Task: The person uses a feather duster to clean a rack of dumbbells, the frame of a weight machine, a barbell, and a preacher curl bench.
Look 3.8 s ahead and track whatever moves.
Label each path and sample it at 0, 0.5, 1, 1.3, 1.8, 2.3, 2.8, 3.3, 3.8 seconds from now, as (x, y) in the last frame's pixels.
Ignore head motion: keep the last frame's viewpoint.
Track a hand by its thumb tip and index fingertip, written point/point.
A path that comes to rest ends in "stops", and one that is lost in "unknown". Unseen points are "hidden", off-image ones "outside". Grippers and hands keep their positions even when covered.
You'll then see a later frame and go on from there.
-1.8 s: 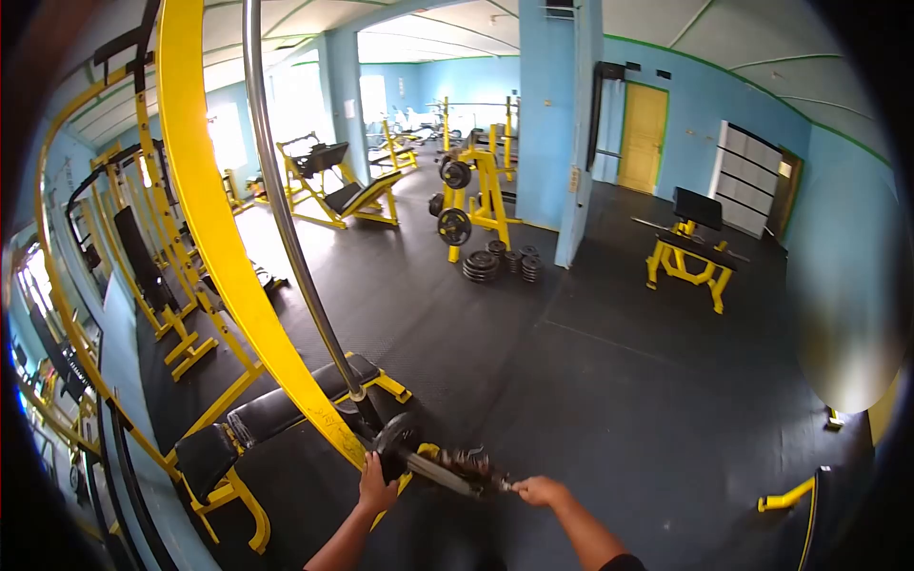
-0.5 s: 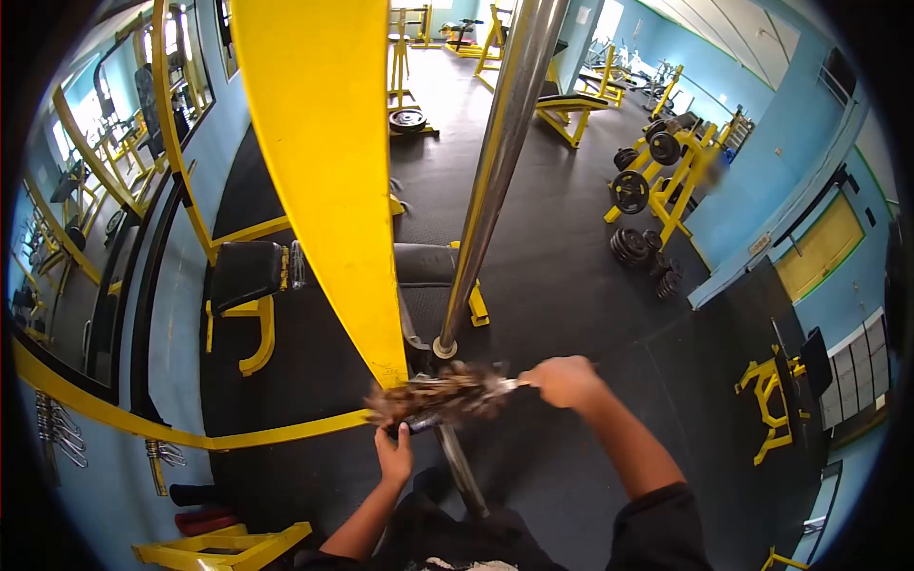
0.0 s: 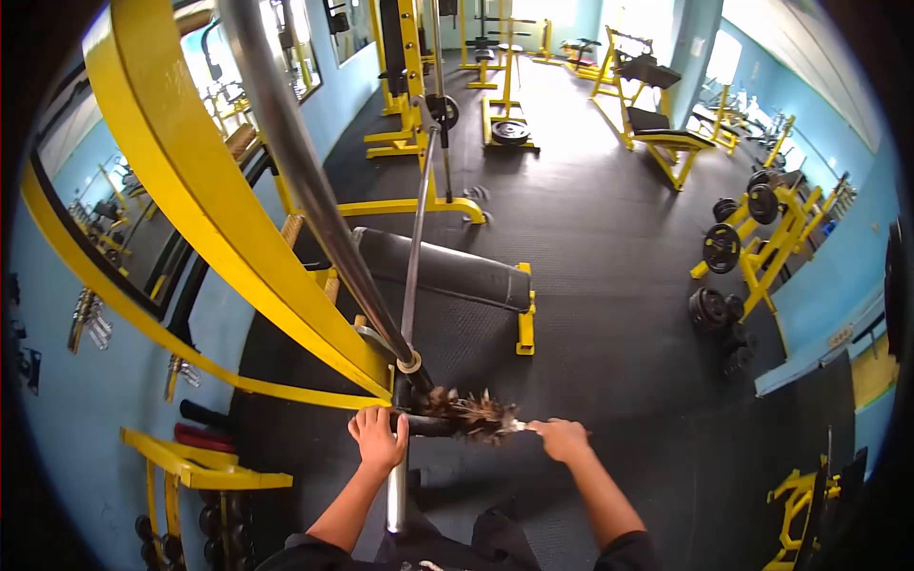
brown feather duster: (471, 415) (509, 393) (436, 276) (441, 235) (439, 159) (459, 138) (429, 239) (435, 273) (464, 128)
left hand: (404, 421)/(392, 414) (452, 394)/(441, 408) (453, 313)/(442, 311) (428, 289)/(414, 287) (424, 247)/(407, 247) (422, 245)/(409, 247) (420, 238)/(398, 241) (424, 258)/(405, 259) (436, 225)/(412, 219)
right hand: (547, 436)/(534, 429) (582, 414)/(579, 409) (515, 313)/(507, 310) (503, 271)/(495, 269) (492, 171)/(486, 170) (489, 165)/(487, 165) (496, 236)/(490, 239) (486, 243)/(479, 247) (503, 132)/(500, 131)

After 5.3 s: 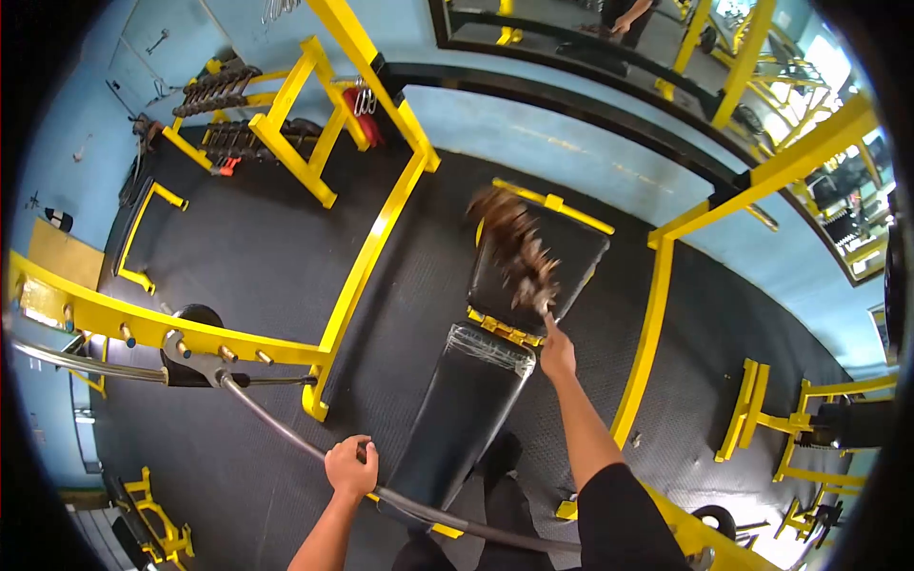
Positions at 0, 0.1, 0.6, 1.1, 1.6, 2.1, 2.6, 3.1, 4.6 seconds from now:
brown feather duster: (520, 257) (509, 238) (596, 219) (491, 210) (589, 265) (450, 386) (467, 356) (489, 399) (423, 524)
left hand: (371, 448)/(368, 443) (371, 448)/(368, 443) (372, 447)/(370, 443) (371, 448)/(369, 444) (370, 447)/(369, 443) (369, 447)/(367, 441) (359, 450)/(359, 445) (341, 463)/(338, 459) (432, 547)/(427, 543)
right hand: (551, 339)/(548, 315) (534, 313)/(529, 290) (612, 252)/(602, 259) (538, 259)/(529, 245) (589, 355)/(592, 333) (532, 421)/(520, 398) (532, 427)/(522, 409) (550, 441)/(551, 434) (475, 522)/(480, 518)

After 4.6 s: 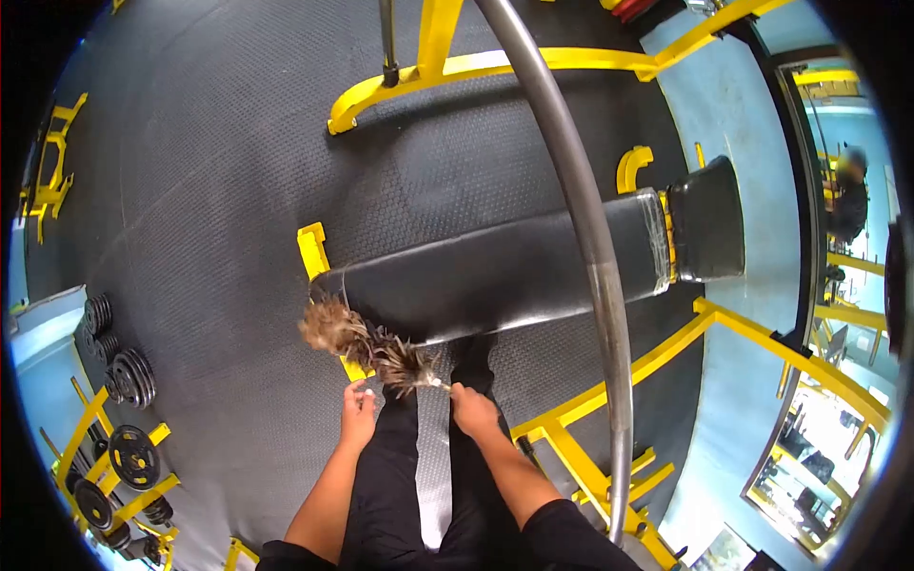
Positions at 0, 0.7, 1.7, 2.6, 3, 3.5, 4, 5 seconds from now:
brown feather duster: (377, 351) (350, 325) (367, 374) (490, 563) outside outside outside outside
left hand: (370, 393)/(362, 382) (362, 364)/(349, 352) (319, 395)/(310, 387) (432, 488)/(434, 474) outside outside outside outside
right hand: (455, 397)/(459, 396) (410, 400)/(415, 396) (448, 399)/(441, 383) outside outside outside outside outside

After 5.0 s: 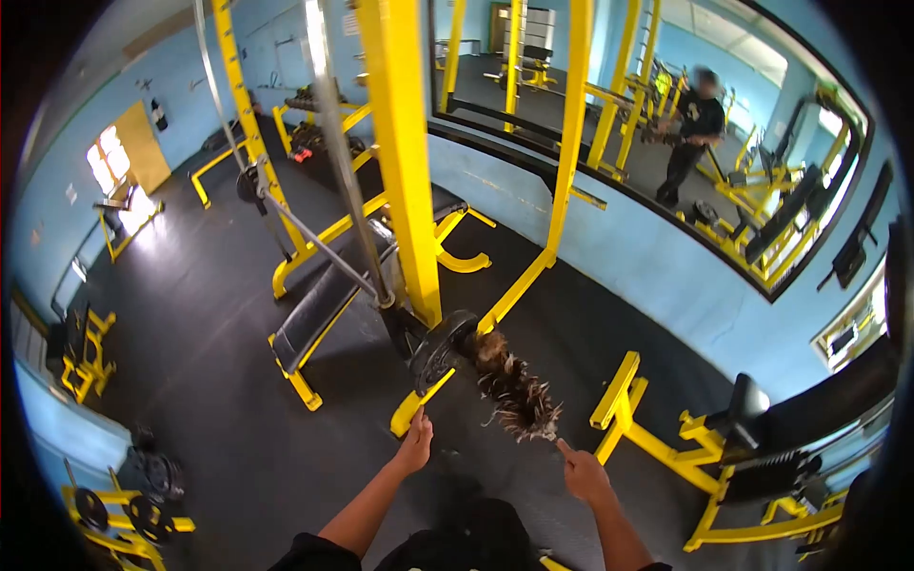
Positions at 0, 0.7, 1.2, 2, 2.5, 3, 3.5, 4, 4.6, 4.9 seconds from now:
brown feather duster: (516, 390) (478, 412) (507, 299) (494, 289) (439, 329) (487, 278) (548, 198) (621, 187) (551, 174) (512, 147)
left hand: (426, 424)/(421, 408) (423, 468)/(413, 458) (492, 384)/(465, 383) (449, 325)/(428, 364) (464, 314)/(444, 342) (489, 298)/(475, 329) (537, 249)/(520, 256) (567, 228)/(552, 235) (566, 212)/(552, 218) (530, 204)/(517, 210)
right hand: (568, 464)/(562, 443) (561, 476)/(551, 461) (610, 325)/(595, 316) (554, 250)/(548, 254) (490, 297)/(481, 300) (517, 241)/(510, 246) (597, 211)/(589, 211) (649, 219)/(645, 216) (589, 195)/(581, 188) (549, 170)/(543, 166)

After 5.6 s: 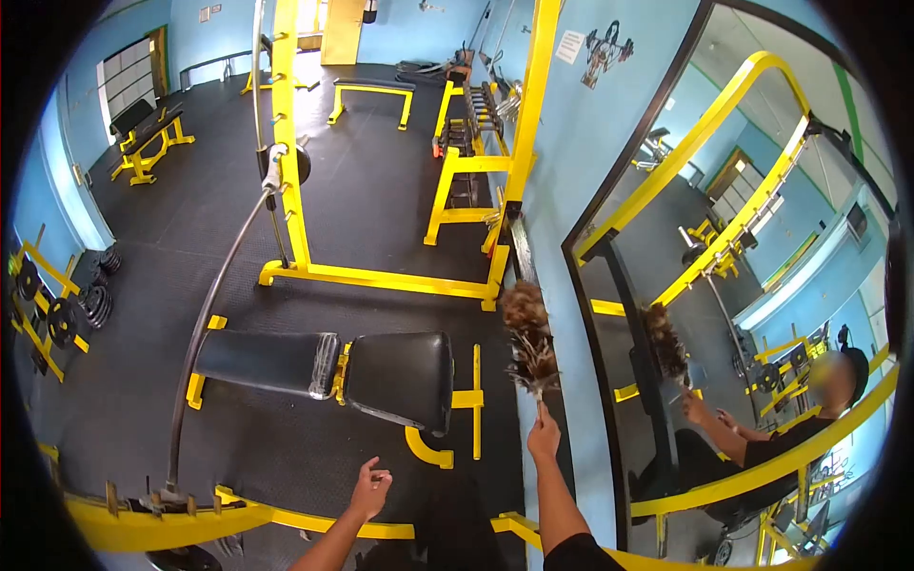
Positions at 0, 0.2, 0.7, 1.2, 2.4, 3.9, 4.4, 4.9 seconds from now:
brown feather duster: (531, 345) (533, 307) (486, 229) (273, 467) hidden (75, 317) (84, 229) (131, 180)
left hand: (390, 479)/(375, 461) (389, 450)/(374, 434) (356, 427)/(334, 419) (294, 538)/(275, 540) unknown
right hand: (540, 419)/(543, 403) (540, 374)/(542, 359) (495, 279)/(492, 267) (352, 472)/(346, 464) unknown

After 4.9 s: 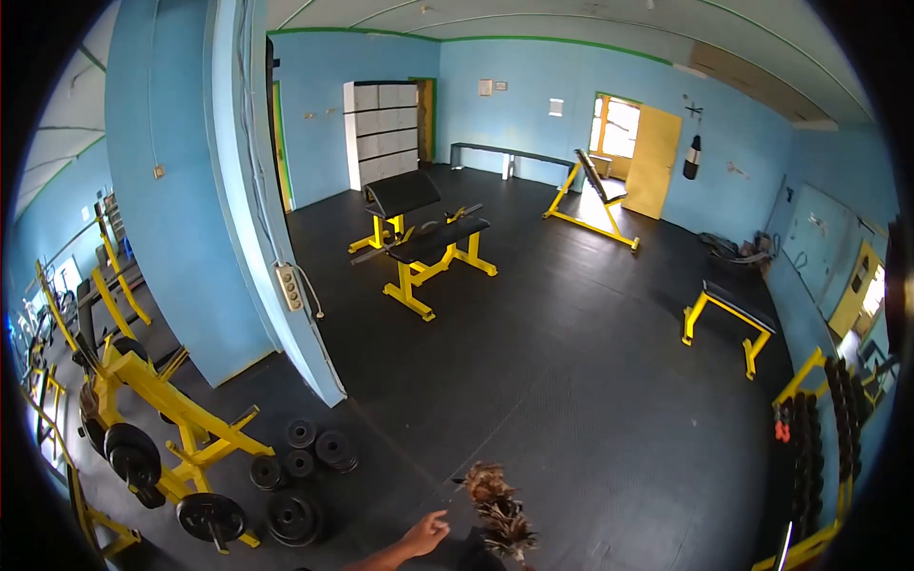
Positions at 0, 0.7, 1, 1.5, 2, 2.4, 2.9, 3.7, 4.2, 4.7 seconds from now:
brown feather duster: (500, 514) (459, 327) (473, 283) (433, 245) (406, 248) (441, 232) (433, 242) (415, 251) (396, 254) (400, 249)
left hand: (447, 522)/(440, 507) (400, 359)/(395, 362) (410, 286)/(405, 290) (402, 256)/(399, 260) (396, 252)/(391, 257) (418, 244)/(413, 253) (433, 234)/(429, 239) (399, 249)/(398, 255) (388, 254)/(384, 261) (389, 263)/(388, 266)
right hand: (522, 560)/(526, 556) (497, 352)/(498, 350) (492, 305)/(494, 307) (460, 251)/(461, 255) (432, 249)/(433, 253) (461, 237)/(461, 240) (456, 246)/(456, 250) (424, 258)/(425, 263) (414, 263)/(415, 265) (415, 254)/(416, 256)

